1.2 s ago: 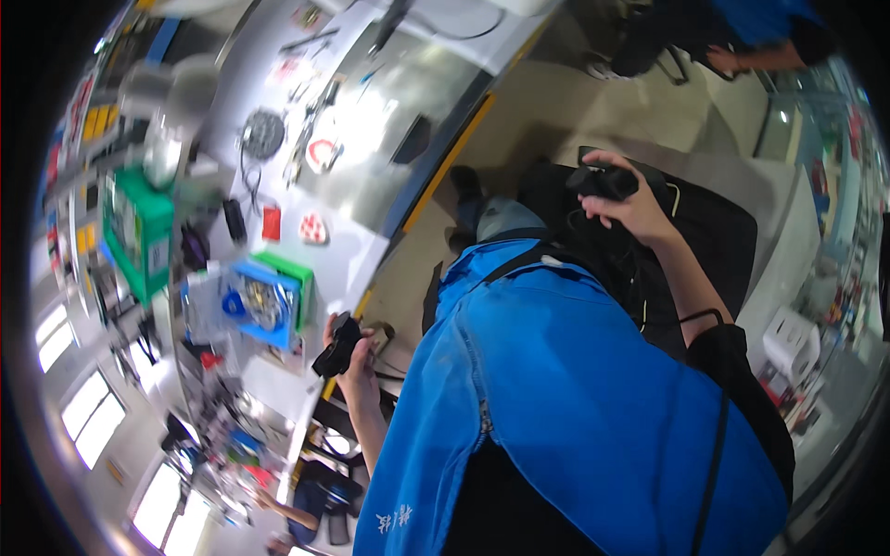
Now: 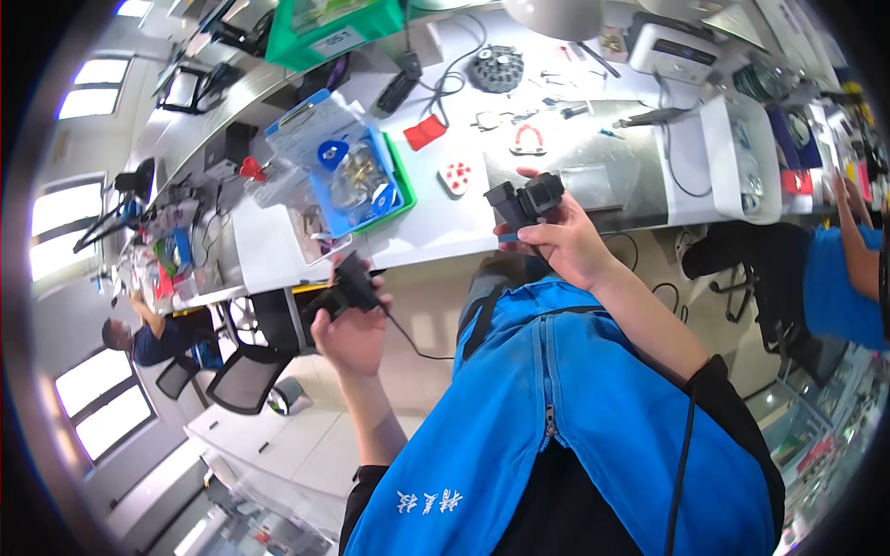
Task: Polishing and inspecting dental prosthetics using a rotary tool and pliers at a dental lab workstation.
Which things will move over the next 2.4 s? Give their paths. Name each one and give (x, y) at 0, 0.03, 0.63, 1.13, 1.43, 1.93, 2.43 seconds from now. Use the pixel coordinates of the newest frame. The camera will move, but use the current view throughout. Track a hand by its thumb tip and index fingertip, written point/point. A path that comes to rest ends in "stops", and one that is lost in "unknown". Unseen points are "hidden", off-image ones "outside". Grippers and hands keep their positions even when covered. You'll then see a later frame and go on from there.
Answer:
black wrist camera with strap and cable: (349, 286) (355, 282) (451, 180) (415, 176) (398, 167) (373, 149) (373, 149)
black wrist camera with strap and cable: (524, 199) (515, 197) (484, 172) (447, 165) (436, 165) (417, 160) (416, 162)
left hand: (317, 313)/(339, 256) (327, 309)/(348, 252) (451, 199)/(460, 168) (438, 206)/(422, 177) (409, 223)/(411, 193) (381, 222)/(384, 196) (366, 229)/(362, 206)
right hand: (530, 231)/(527, 171) (523, 230)/(519, 171) (466, 208)/(497, 163) (439, 196)/(463, 155) (422, 189)/(453, 164) (423, 186)/(443, 135) (421, 107)/(398, 94)

